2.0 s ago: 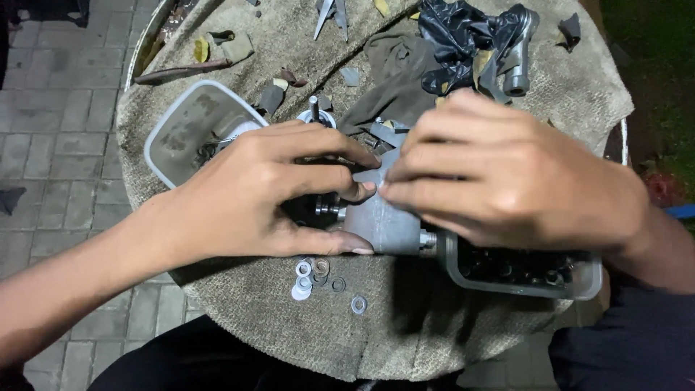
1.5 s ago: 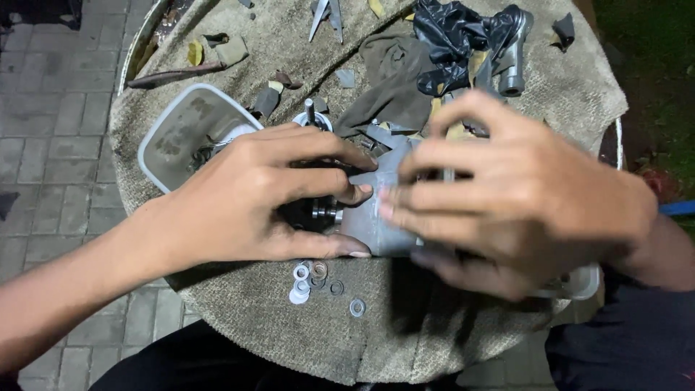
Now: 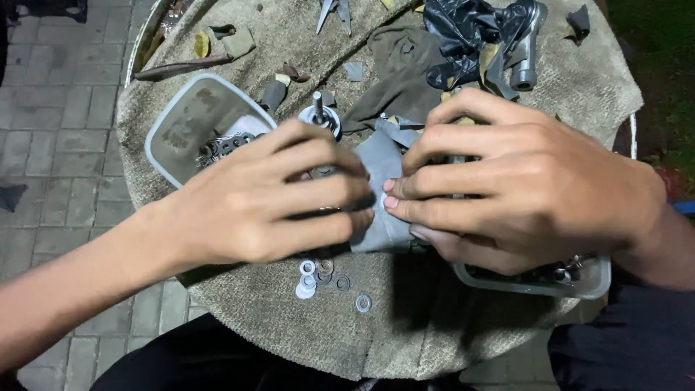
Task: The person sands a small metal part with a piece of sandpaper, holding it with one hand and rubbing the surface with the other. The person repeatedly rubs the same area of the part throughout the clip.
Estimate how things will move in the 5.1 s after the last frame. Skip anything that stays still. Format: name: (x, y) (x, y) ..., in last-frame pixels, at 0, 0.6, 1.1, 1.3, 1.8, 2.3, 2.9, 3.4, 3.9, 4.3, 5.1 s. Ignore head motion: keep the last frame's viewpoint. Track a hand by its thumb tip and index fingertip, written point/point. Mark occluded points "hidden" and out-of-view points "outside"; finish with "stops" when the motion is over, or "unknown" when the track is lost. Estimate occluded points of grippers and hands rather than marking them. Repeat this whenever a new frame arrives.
small silver washer: (388, 201) (388, 188) (389, 216) (393, 230) (391, 227) (392, 213) (391, 220) (391, 205) (390, 192) (393, 219) (382, 222)
left hand: (369, 215)/(361, 218) (354, 238)/(332, 229) (352, 230)/(330, 228) (349, 224)/(325, 228) (357, 231)/(323, 242) (358, 234)/(316, 240) (359, 225)/(316, 237) (358, 228)/(317, 237) (357, 229)/(315, 236) (361, 227)/(317, 237) (353, 229)/(316, 235)
right hand: (408, 225)/(391, 210) (413, 220)/(403, 213) (411, 255)/(400, 229) (406, 262)/(403, 242) (415, 273)/(399, 242) (408, 264)/(405, 230) (419, 271)/(401, 230) (412, 246)/(398, 226) (426, 231)/(393, 209) (432, 256)/(398, 231) (422, 255)/(393, 232)

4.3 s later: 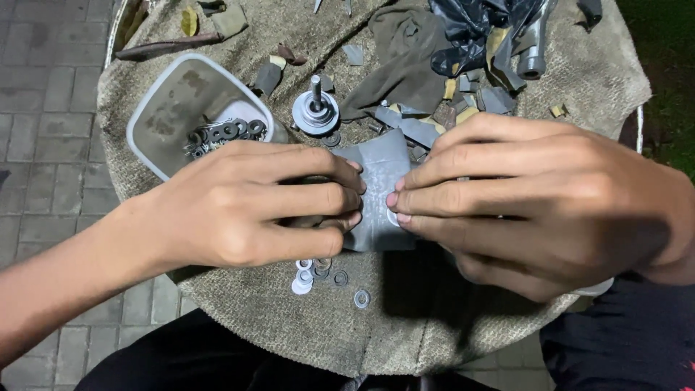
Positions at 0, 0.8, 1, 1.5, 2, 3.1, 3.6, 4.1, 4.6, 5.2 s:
small silver washer: (396, 214) (384, 217) (388, 187) (384, 179) (388, 173) (390, 213) (394, 197) (390, 201) (389, 200) (391, 193)
right hand: (438, 253)/(401, 226) (426, 251)/(396, 227) (430, 230)/(399, 212) (427, 226)/(408, 220) (428, 218)/(402, 216) (445, 254)/(407, 222) (430, 261)/(401, 223) (421, 248)/(397, 232) (422, 249)/(403, 230) (424, 233)/(401, 223)

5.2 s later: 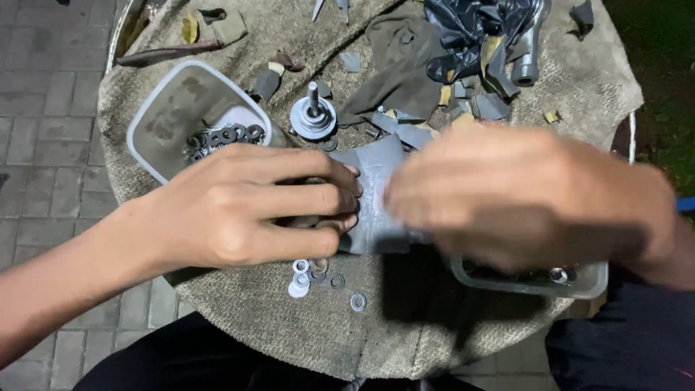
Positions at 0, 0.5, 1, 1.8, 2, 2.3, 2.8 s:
small silver washer: (388, 194) (387, 181) (383, 200) (390, 204) (390, 185) (383, 223) (404, 210)
left hand: (353, 226)/(313, 235) (353, 225)/(307, 236) (352, 226)/(315, 235) (354, 228)/(313, 235) (352, 227)/(312, 237) (352, 229)/(315, 238) (361, 287)/(353, 237)
right hand: (419, 233)/(397, 224) (418, 215)/(401, 215) (420, 261)/(382, 217) (417, 259)/(395, 235) (417, 223)/(401, 220) (432, 275)/(389, 239) (428, 169)/(414, 158)

